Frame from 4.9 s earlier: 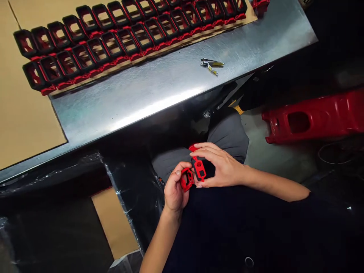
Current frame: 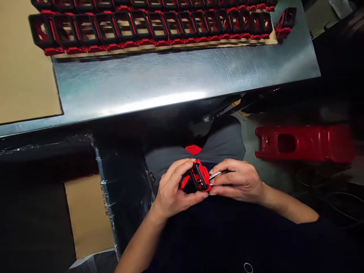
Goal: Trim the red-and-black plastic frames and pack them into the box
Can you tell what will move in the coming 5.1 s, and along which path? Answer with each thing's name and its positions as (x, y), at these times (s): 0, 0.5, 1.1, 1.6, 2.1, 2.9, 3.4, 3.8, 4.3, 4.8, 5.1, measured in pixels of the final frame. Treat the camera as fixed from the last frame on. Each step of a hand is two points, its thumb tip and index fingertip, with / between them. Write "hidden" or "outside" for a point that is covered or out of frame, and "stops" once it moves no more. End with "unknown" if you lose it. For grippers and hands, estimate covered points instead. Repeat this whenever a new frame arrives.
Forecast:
red-and-black plastic frame: (201, 176) (199, 180) (197, 179) (197, 179) (196, 178) (194, 180) (179, 181) (181, 182) (192, 182) (187, 183) (189, 179)
red-and-black plastic frame: (187, 183) (186, 187) (184, 186) (184, 186) (183, 185) (182, 186) (170, 190) (172, 192) (184, 192) (183, 190) (182, 188)
metal nail clipper with yellow handles: (216, 175) (215, 179) (213, 180) (213, 181) (212, 180) (207, 185) (227, 125) (242, 66) (244, 63) stops
left hand: (209, 192)/(196, 162) (208, 195)/(194, 166) (208, 197)/(191, 166) (206, 197)/(189, 166) (206, 196)/(191, 165) (203, 193)/(188, 162) (193, 195)/(168, 171) (195, 192)/(168, 173) (202, 191)/(180, 175) (198, 205)/(175, 166) (199, 198)/(182, 165)
right hand: (212, 193)/(213, 185) (214, 193)/(210, 192) (211, 199)/(211, 193) (210, 197)/(212, 192) (208, 198)/(209, 192) (205, 194)/(205, 194) (226, 130)/(232, 130) (238, 77)/(248, 67) (194, 183)/(188, 179) (197, 180)/(188, 178) (196, 181)/(191, 174)

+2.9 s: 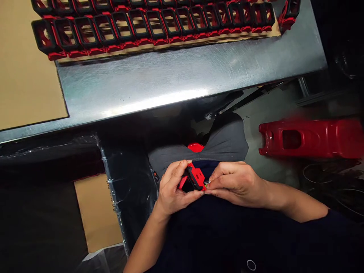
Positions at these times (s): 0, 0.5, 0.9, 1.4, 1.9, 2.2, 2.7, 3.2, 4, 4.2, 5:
red-and-black plastic frame: (196, 177) (181, 179) (183, 180) (194, 180) (189, 181) (191, 177) (195, 175) (196, 174) (200, 166) (200, 167) (197, 169)
red-and-black plastic frame: (184, 184) (173, 188) (174, 190) (187, 190) (185, 187) (184, 186) (187, 183) (189, 184) (185, 180) (184, 179) (181, 178)
metal nail clipper with yellow handles: (208, 183) (228, 122) (242, 61) (244, 58) stops
left hand: (205, 191)/(189, 161) (195, 192)/(170, 170) (197, 190)/(170, 172) (204, 189)/(182, 173) (201, 202)/(177, 164) (201, 196)/(184, 163) (206, 190)/(184, 161) (204, 185)/(186, 164) (197, 182)/(188, 162) (191, 180)/(187, 166) (188, 177)/(186, 169)
right hand: (207, 191)/(207, 192) (227, 128)/(233, 127) (238, 72)/(249, 62) (196, 181)/(190, 177) (199, 178)/(190, 176) (198, 178)/(193, 172) (201, 176)/(192, 172) (202, 182)/(192, 172) (203, 176)/(199, 160) (205, 174)/(201, 158) (202, 177)/(201, 162)

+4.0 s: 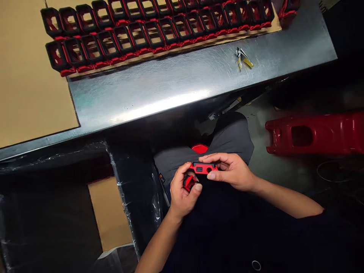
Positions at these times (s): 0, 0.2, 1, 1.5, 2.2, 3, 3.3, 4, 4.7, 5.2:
red-and-black plastic frame: (204, 168) (204, 169) (200, 171) (201, 169) (201, 173) (200, 170) (197, 171) (192, 173) (185, 174) (172, 180)
red-and-black plastic frame: (189, 183) (188, 182) (185, 180) (187, 185) (191, 189) (188, 191) (187, 192) (180, 192) (178, 197) (163, 201)
left hand: (201, 184)/(191, 165) (195, 182)/(191, 168) (191, 179)/(190, 172) (199, 181)/(192, 183) (206, 184)/(196, 189) (199, 183)/(200, 187) (199, 184)/(192, 184) (192, 188)/(193, 184) (185, 187)/(182, 181) (172, 189)/(165, 184)
right hand: (206, 178)/(202, 163) (208, 177)/(204, 160) (205, 179)/(203, 164) (201, 175)/(194, 155) (198, 172)/(189, 161) (208, 162)/(196, 153) (203, 167)/(196, 155) (185, 163)/(194, 164) (191, 165)/(181, 158) (180, 175)/(172, 165)

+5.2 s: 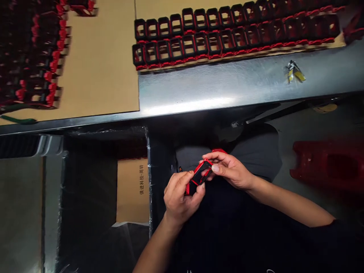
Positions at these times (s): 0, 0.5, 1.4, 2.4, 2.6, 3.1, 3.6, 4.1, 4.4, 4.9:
red-and-black plastic frame: (201, 172) (129, 171) hidden hidden hidden hidden hidden hidden hidden hidden
red-and-black plastic frame: (191, 188) (124, 182) (140, 168) (229, 174) (227, 174) (226, 173) (226, 166) (226, 169) (225, 168) (223, 171)
left hand: (199, 180)/(195, 173) (130, 168)/(130, 168) (134, 152)/(136, 151) (231, 188)/(224, 153) (230, 188)/(222, 154) (231, 184)/(221, 154) (228, 179)/(217, 157) (237, 179)/(219, 157) (237, 177)/(219, 164) (223, 174)/(217, 159)
right hand: (212, 169)/(203, 159) (216, 158)/(215, 157) (217, 159)/(215, 159) (240, 184)/(227, 174) (241, 175)/(226, 170) (233, 163)/(230, 174) (232, 174)/(227, 179) (231, 178)/(225, 181) (229, 174)/(225, 180) (227, 180)/(222, 181)

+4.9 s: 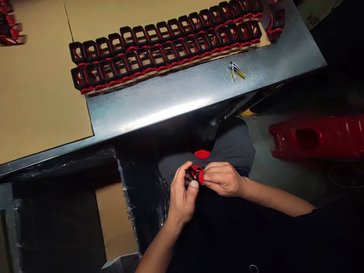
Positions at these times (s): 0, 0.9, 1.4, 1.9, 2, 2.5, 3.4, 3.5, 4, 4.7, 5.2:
red-and-black plastic frame: (197, 175) (191, 174) (192, 175) (196, 175) (194, 176) (201, 183) (199, 179) (202, 182) (205, 186) stops
metal nail clipper with yellow handles: (236, 71) (236, 71) (237, 72) (237, 70) (240, 70) (210, 163) (212, 174) (216, 180) (219, 186) (217, 188) (215, 188)
left hand: (196, 179)/(192, 164) (202, 183)/(182, 162) (199, 184)/(181, 164) (202, 183)/(185, 162) (202, 184)/(180, 163) (202, 191)/(194, 159) (210, 194)/(192, 166) (212, 198)/(194, 167) (213, 207)/(196, 171) stops
right hand: (201, 183)/(197, 186) (247, 81)/(262, 58) (237, 81)/(240, 73) (231, 75)/(238, 71) (234, 76)/(240, 72) (212, 161)/(207, 167) (219, 183)/(211, 171) (222, 186)/(215, 174) (219, 200)/(217, 197) (217, 203)/(216, 198) (216, 201)/(213, 199)

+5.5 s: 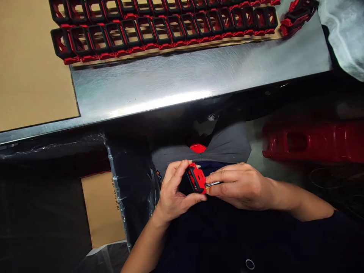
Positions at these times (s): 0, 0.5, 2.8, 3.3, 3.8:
red-and-black plastic frame: (196, 179) (182, 185) (200, 187) (200, 187) hidden
metal nail clipper with yellow handles: (212, 184) (202, 173) (237, 68) stops
left hand: (206, 199)/(189, 161) (196, 196)/(171, 175) unknown
right hand: (213, 194)/(207, 196) (205, 184)/(205, 183) (207, 184)/(217, 194) (207, 182)/(215, 192) (209, 176)/(207, 185)

